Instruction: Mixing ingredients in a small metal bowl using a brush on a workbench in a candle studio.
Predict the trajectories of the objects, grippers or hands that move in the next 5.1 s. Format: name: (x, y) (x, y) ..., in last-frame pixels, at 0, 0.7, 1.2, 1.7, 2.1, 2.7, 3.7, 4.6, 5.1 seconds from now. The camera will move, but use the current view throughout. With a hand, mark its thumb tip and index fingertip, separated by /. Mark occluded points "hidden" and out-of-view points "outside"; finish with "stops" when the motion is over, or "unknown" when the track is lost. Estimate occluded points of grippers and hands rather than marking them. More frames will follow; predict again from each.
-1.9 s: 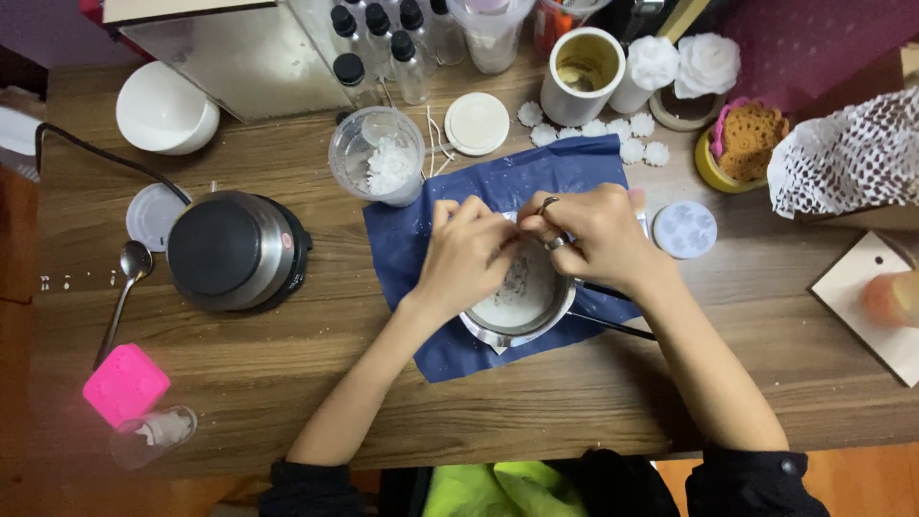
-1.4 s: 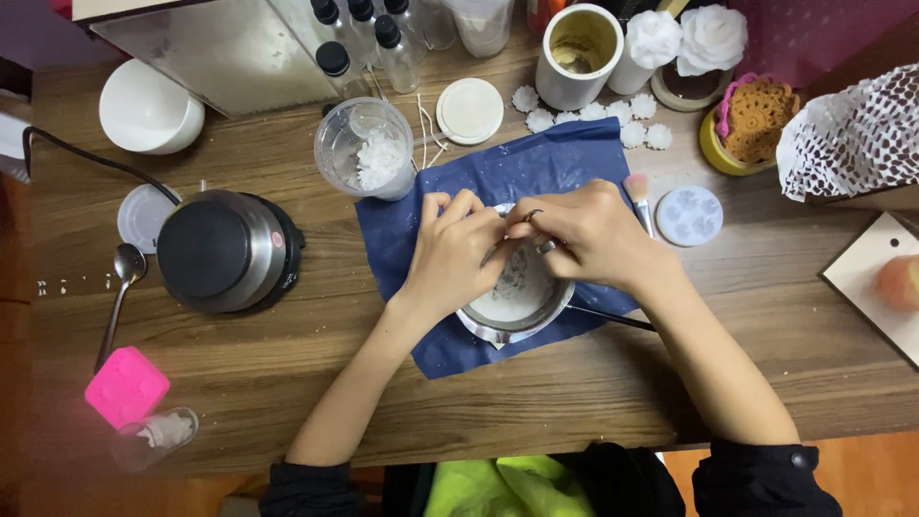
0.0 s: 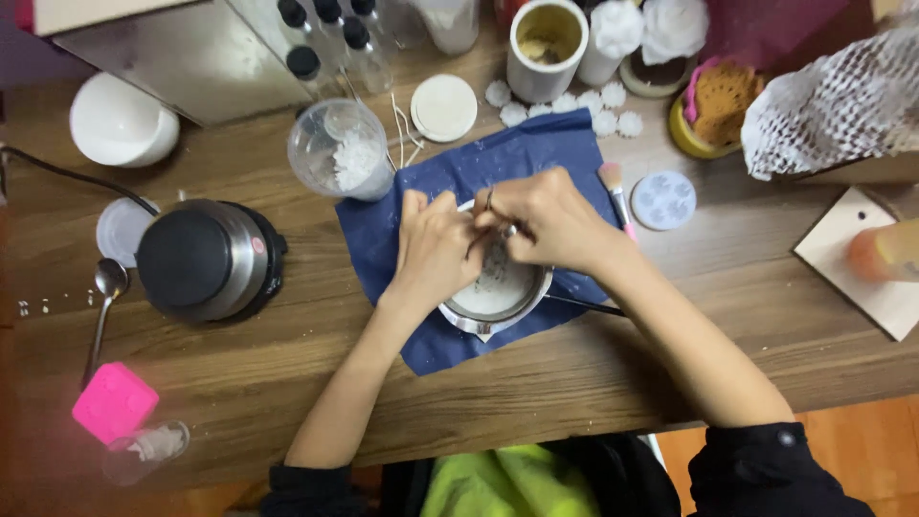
small steel melting pot with black handle: (494, 273) (494, 271) (491, 271) (493, 268) (474, 274) (487, 268) stops
thin metal stirring tool: hidden (445, 256) (454, 244) (486, 231) (484, 237) (495, 223) hidden hidden hidden
left hand: (481, 234)/(471, 248) (453, 227)/(450, 229) (452, 227)/(452, 230) (460, 227)/(451, 228) (462, 217)/(450, 227) (506, 271)/(497, 235) (484, 236)/(481, 242) (497, 233)/(499, 223) (489, 230)/(493, 230)
right hand: (490, 226)/(515, 233) (424, 237)/(444, 248) (434, 182)/(463, 223) (482, 112)/(480, 165) (581, 171)/(554, 183) (612, 150)/(578, 162) (477, 227)/(482, 224) (500, 224)/(510, 237) (497, 222)/(479, 225)

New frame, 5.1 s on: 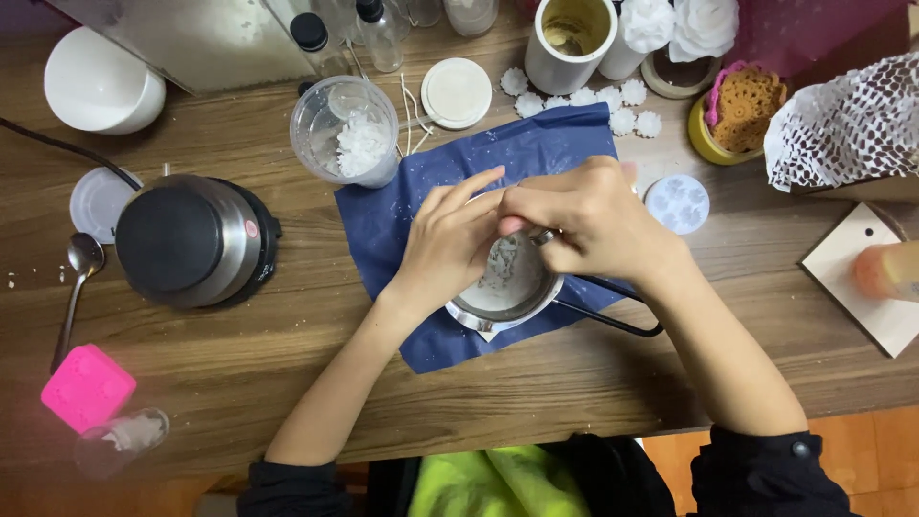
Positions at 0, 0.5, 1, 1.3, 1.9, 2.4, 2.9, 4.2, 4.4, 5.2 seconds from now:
left hand: (504, 224)/(508, 224) (507, 222)/(513, 213) (505, 233)/(509, 212) (519, 228)/(514, 200) (491, 217)/(495, 229) (484, 223)/(485, 238) (487, 217)/(515, 202) (518, 241)/(518, 230) (518, 236)/(511, 238) (515, 233)/(505, 245)
right hand: (521, 219)/(501, 221) (518, 195)/(504, 207) (498, 201)/(490, 225) (500, 174)/(473, 211) (516, 192)/(495, 224) (489, 217)/(459, 205) (522, 132)/(531, 199) (532, 218)/(519, 227) (513, 234)/(509, 241) (515, 235)/(504, 241)

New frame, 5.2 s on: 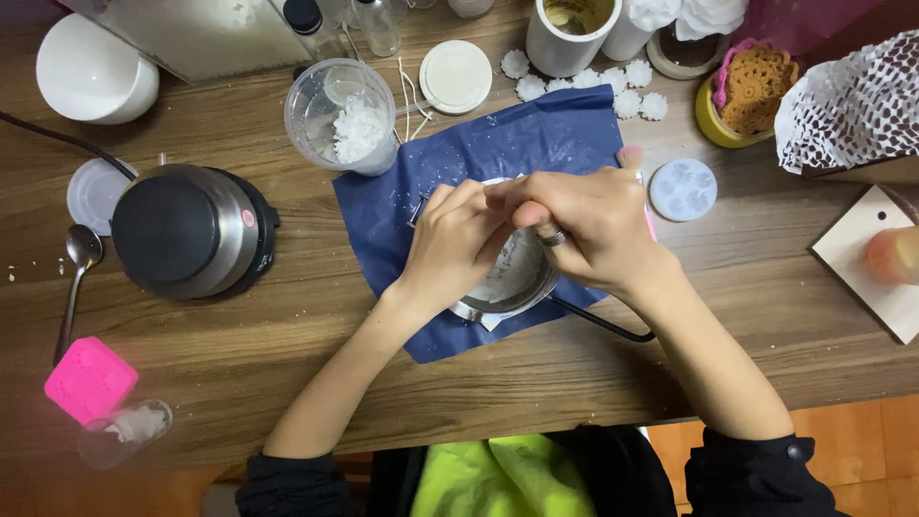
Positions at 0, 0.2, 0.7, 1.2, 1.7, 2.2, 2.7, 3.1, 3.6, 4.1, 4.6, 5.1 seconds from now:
thin metal stirring tool: hidden hidden hidden hidden hidden hidden (512, 205) (536, 245) (540, 238) (534, 245) (540, 256) (539, 235)
left hand: (516, 219)/(505, 231) (516, 220)/(505, 232) (509, 219)/(509, 231) (506, 223)/(510, 228) (507, 226)/(510, 228) (483, 214)/(472, 165) (472, 194)/(470, 201) (476, 200)/(473, 197) (493, 248)/(496, 234) (497, 242)/(495, 227) (498, 246)/(500, 239) (490, 244)/(497, 236)
right hand: (514, 217)/(504, 225) (515, 215)/(506, 225) (519, 241)/(532, 231) (532, 215)/(554, 236) (532, 195)/(562, 228) (565, 195)/(566, 164) (552, 205)/(572, 221) (580, 249)/(587, 265) (597, 245)/(595, 248) (587, 254)/(593, 261) (588, 268)/(595, 272) (593, 244)/(590, 252)

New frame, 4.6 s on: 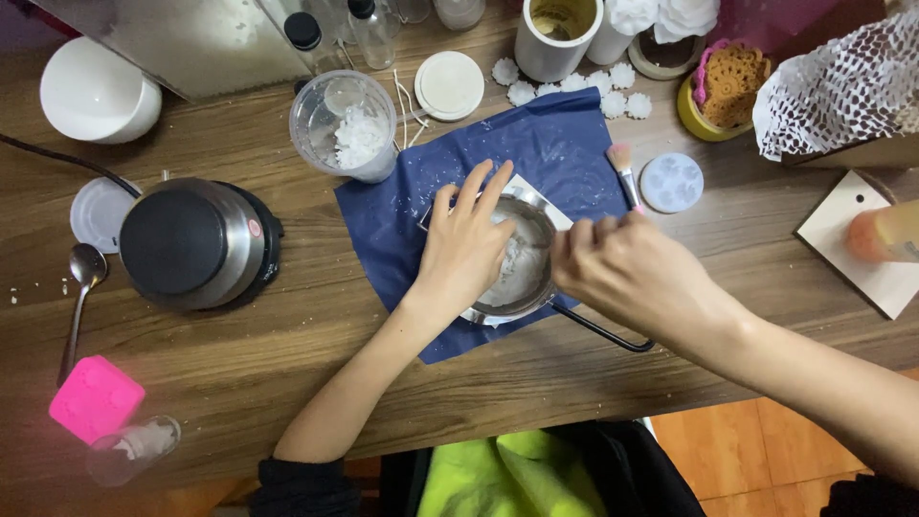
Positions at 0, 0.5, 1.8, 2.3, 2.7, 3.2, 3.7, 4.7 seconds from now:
thin metal stirring tool: (541, 246) (539, 226) hidden (534, 257) hidden hidden hidden hidden
left hand: (499, 241)/(500, 234) (491, 239)/(498, 231) (495, 225)/(515, 213) (493, 224)/(511, 206) (482, 209)/(490, 178) (482, 210)/(487, 198) (477, 211)/(496, 188) (476, 213)/(497, 185)
right hand: (588, 255)/(595, 258) (592, 231)/(589, 239) (565, 203)/(570, 215) (577, 265)/(581, 274) (600, 220)/(595, 226) (592, 217)/(594, 231) (596, 221)/(596, 232) (593, 214)/(591, 233)

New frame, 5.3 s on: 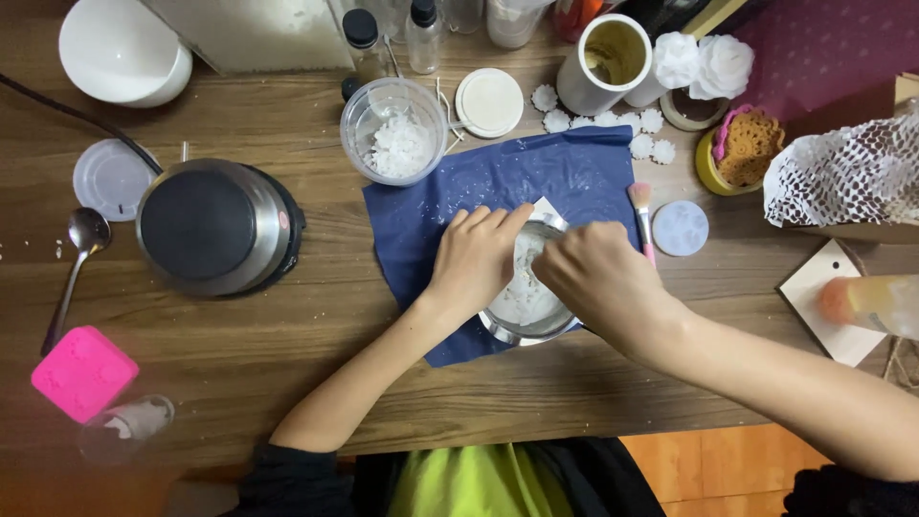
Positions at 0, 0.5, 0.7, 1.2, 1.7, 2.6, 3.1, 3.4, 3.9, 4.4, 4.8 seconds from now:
thin metal stirring tool: hidden hidden hidden hidden (550, 304) (570, 276) (572, 278) (568, 295) (592, 278) (581, 268) hidden
left hand: (503, 238)/(530, 213) (510, 233)/(531, 211) (509, 233)/(529, 211) (505, 239)/(522, 212) (500, 245)/(526, 204) (529, 272)/(528, 265) (529, 266)/(525, 263) (526, 266)/(524, 261) (532, 268)/(529, 262) (527, 268)/(533, 252) (529, 268)/(544, 253)
right hand: (589, 255)/(579, 285) (587, 244)/(580, 266) (589, 244)/(586, 260) (594, 255)/(591, 255) (574, 325)/(590, 342) (606, 297)/(602, 283) (589, 300)/(620, 309) (596, 304)/(615, 309) (638, 298)/(645, 304) (629, 291)/(628, 298) (630, 284)/(631, 290)

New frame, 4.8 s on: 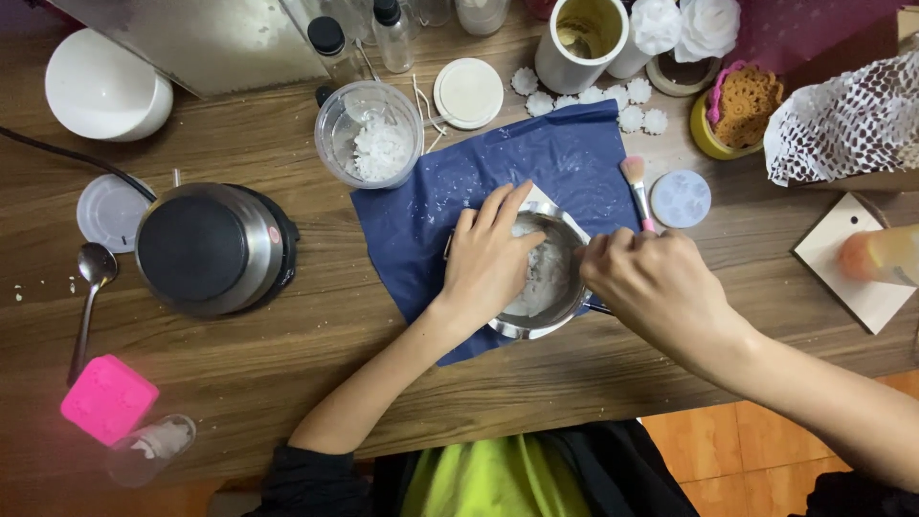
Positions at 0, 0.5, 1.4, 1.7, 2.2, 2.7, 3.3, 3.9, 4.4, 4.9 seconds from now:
thin metal stirring tool: hidden hidden hidden hidden (566, 247) (576, 253) (558, 247) (554, 242) (558, 256) (562, 271)
left hand: (522, 256)/(535, 240) (525, 252)/(535, 242) (525, 243)/(545, 233) (526, 248)/(546, 229) (527, 257)/(535, 238) (526, 268)/(530, 243) (524, 266)/(510, 261) (519, 248)/(515, 237) (527, 240)/(523, 237) (514, 239)/(524, 232)
right hand: (624, 262)/(625, 268) (584, 267)/(601, 283) (584, 247)/(590, 259) (591, 240)/(591, 243) (601, 255)/(604, 258) (619, 253)/(625, 260) (598, 261)/(605, 262) (598, 261)/(598, 264) (586, 241)/(593, 251) (600, 287)/(602, 290)

